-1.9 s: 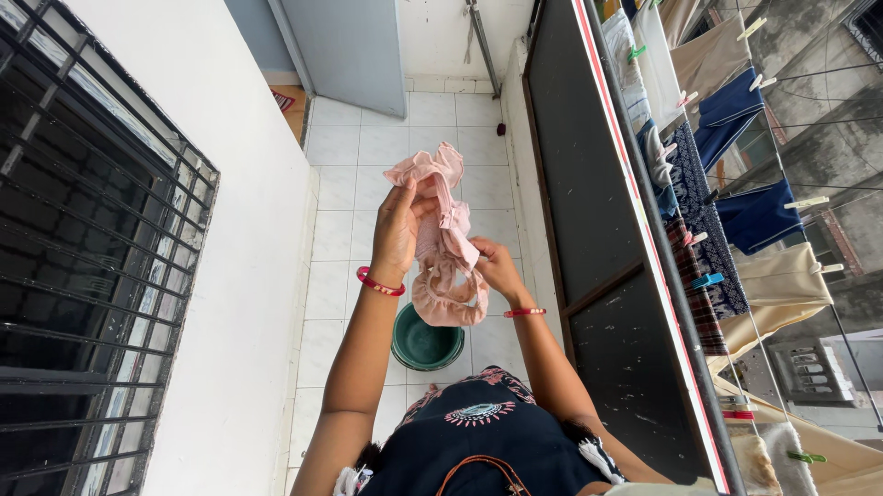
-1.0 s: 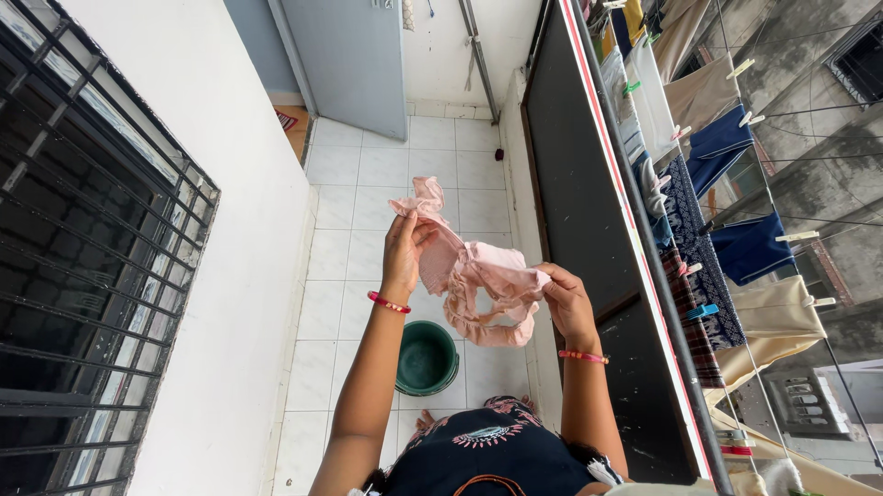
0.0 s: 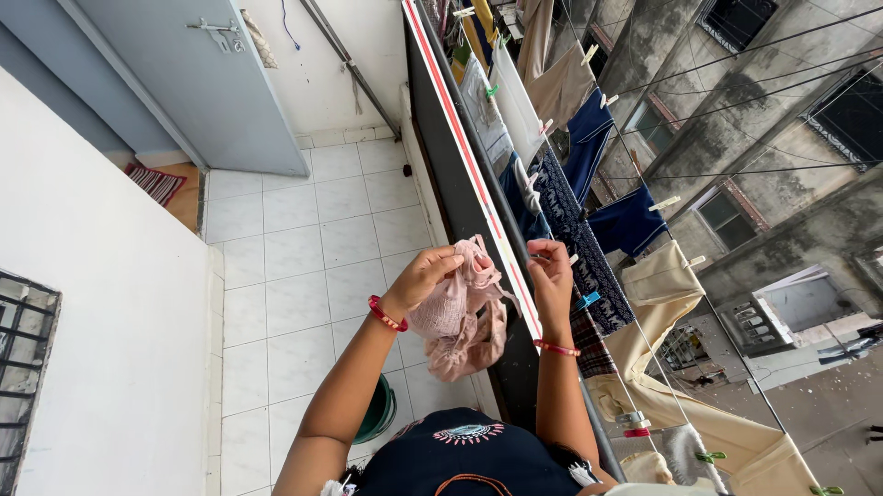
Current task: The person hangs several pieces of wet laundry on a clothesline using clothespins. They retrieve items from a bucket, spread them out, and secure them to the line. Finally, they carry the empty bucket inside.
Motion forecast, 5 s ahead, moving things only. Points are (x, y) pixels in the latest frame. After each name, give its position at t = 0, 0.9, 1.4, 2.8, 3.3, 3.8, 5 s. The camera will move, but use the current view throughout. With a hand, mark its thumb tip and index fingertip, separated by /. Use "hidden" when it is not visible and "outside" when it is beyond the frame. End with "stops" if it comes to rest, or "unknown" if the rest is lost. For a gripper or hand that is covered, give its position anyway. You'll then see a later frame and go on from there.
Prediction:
pink garment: (461, 310) (539, 223) (587, 157) (767, 259) (799, 304) (753, 326) (752, 327)
left hand: (458, 258)/(477, 267) (522, 187)/(529, 166) (573, 113)/(574, 112) (840, 218)/outside (841, 246)/(850, 263) (783, 284)/(785, 290) (792, 312)/(819, 298)
right hand: (530, 260)/(533, 246) (640, 176)/(614, 169) (712, 161)/(716, 143) (774, 308)/(819, 309) outside (851, 400)/(877, 416) (834, 330)/(856, 339)

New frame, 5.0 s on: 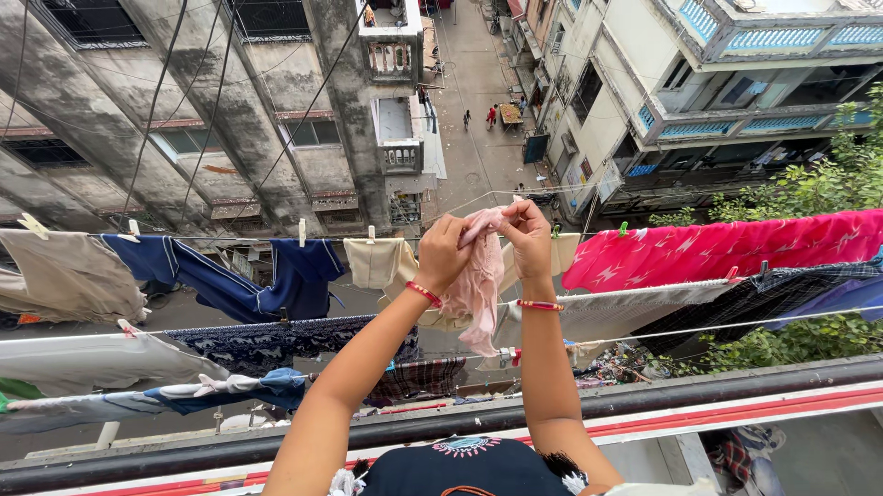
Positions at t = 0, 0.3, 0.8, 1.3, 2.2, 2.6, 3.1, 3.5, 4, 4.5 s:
pink garment: (477, 273) (463, 269) (455, 248) (462, 236) (445, 256) (456, 253) (454, 260) (462, 280) (457, 249) (455, 262)
left hand: (471, 237)/(466, 216) (444, 210)/(451, 211) (418, 216)/(407, 200) (387, 204)/(393, 198) (385, 236)/(381, 233) (409, 235)/(390, 234) (401, 214)/(391, 221) (463, 311)/(449, 291) (399, 237)/(401, 235) (396, 235)/(397, 238)
right hand: (496, 222)/(507, 214) (471, 255)/(500, 223) (534, 215)/(527, 217) (545, 192)/(541, 188) (499, 215)/(492, 199) (523, 203)/(520, 198) (509, 216)/(501, 214) (492, 208)/(485, 200) (542, 211)/(535, 212) (521, 233)/(519, 231)

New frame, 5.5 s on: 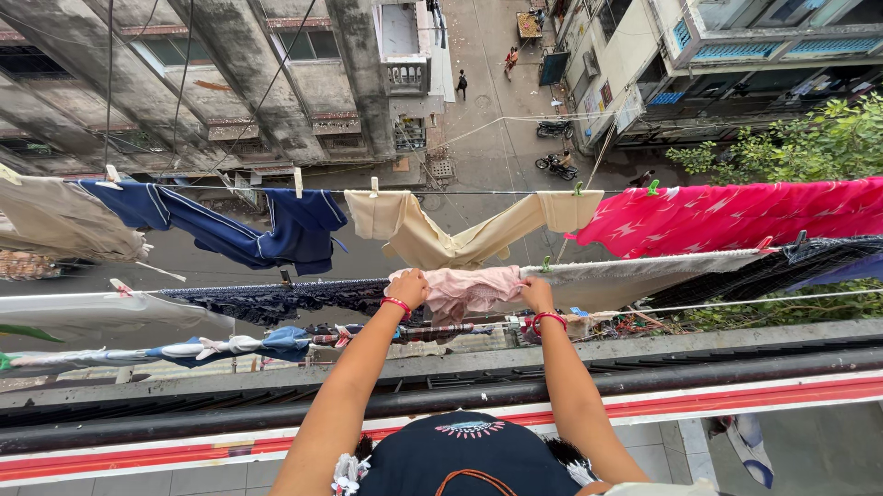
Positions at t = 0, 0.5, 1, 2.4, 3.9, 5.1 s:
pink garment: (469, 289) (458, 266) (471, 285) (474, 297) (482, 288) (473, 274)
red clothespin: (527, 325) (527, 325) (527, 325) (534, 304) (515, 275) (508, 273)
left hand: (429, 288)/(428, 288) (417, 263)/(418, 266) (459, 277)/(458, 271) (459, 292)/(458, 291) (470, 295)/(464, 292) (446, 275)/(433, 276)
right hand: (517, 283)/(517, 279) (520, 266)/(517, 265) (513, 286)/(509, 283) (531, 310)/(528, 298) (514, 277)/(514, 268) (504, 315)/(502, 318)

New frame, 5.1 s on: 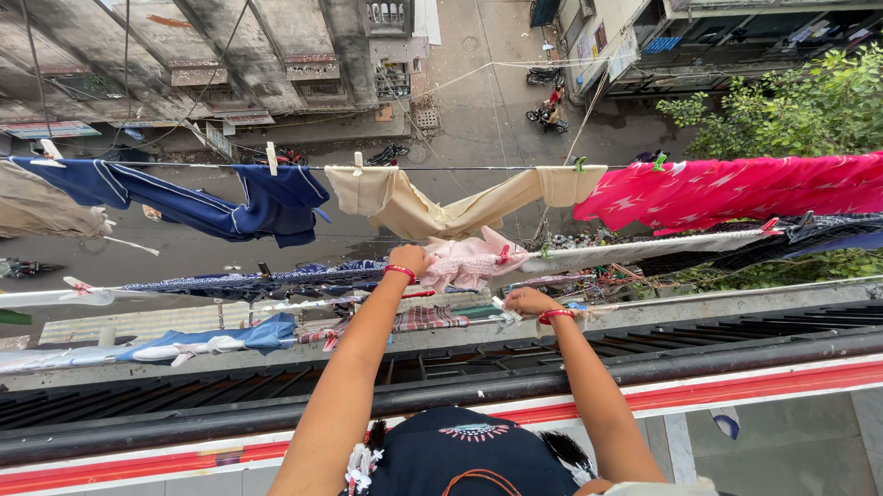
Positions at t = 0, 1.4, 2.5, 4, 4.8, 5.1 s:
white clothespin: (502, 306) (432, 270) (429, 262) (427, 256) (427, 256) hidden
left hand: (438, 262)/(423, 262) (422, 269)/(422, 267) (424, 271)/(422, 270) (386, 395)/(382, 383) outside outside
right hand: (499, 306)/(497, 307) (433, 273)/(430, 263) (420, 274)/(423, 248) (422, 314)/(414, 300) (355, 366)/(351, 346) outside

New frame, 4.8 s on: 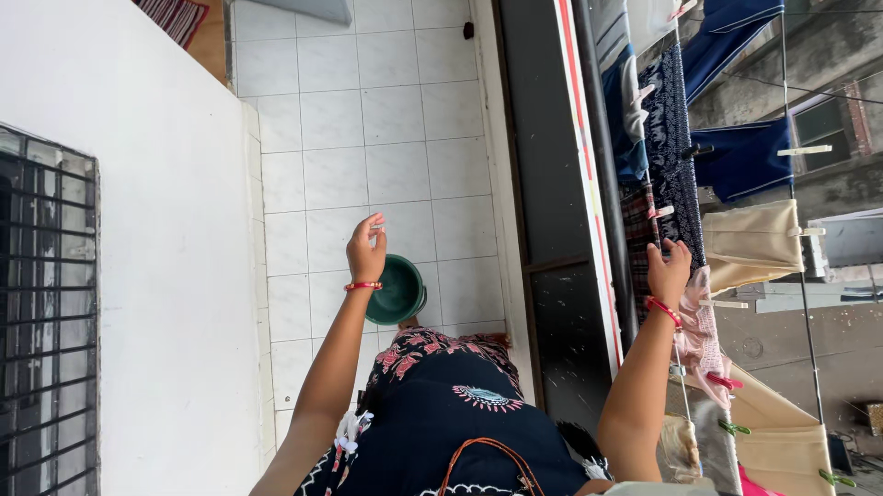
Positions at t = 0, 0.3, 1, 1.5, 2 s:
green plastic bucket: (393, 291) (393, 291) (393, 291) (376, 284) (321, 122)
left hand: (381, 230)/(379, 215) (323, 241)/(322, 229) (336, 289)/(335, 288) (370, 335)/(367, 336) (261, 170)/(269, 187)
right hand: (656, 240)/(670, 235) (557, 218)/(562, 209) (392, 256)/(396, 250) (380, 281)/(394, 280) (319, 106)/(319, 123)

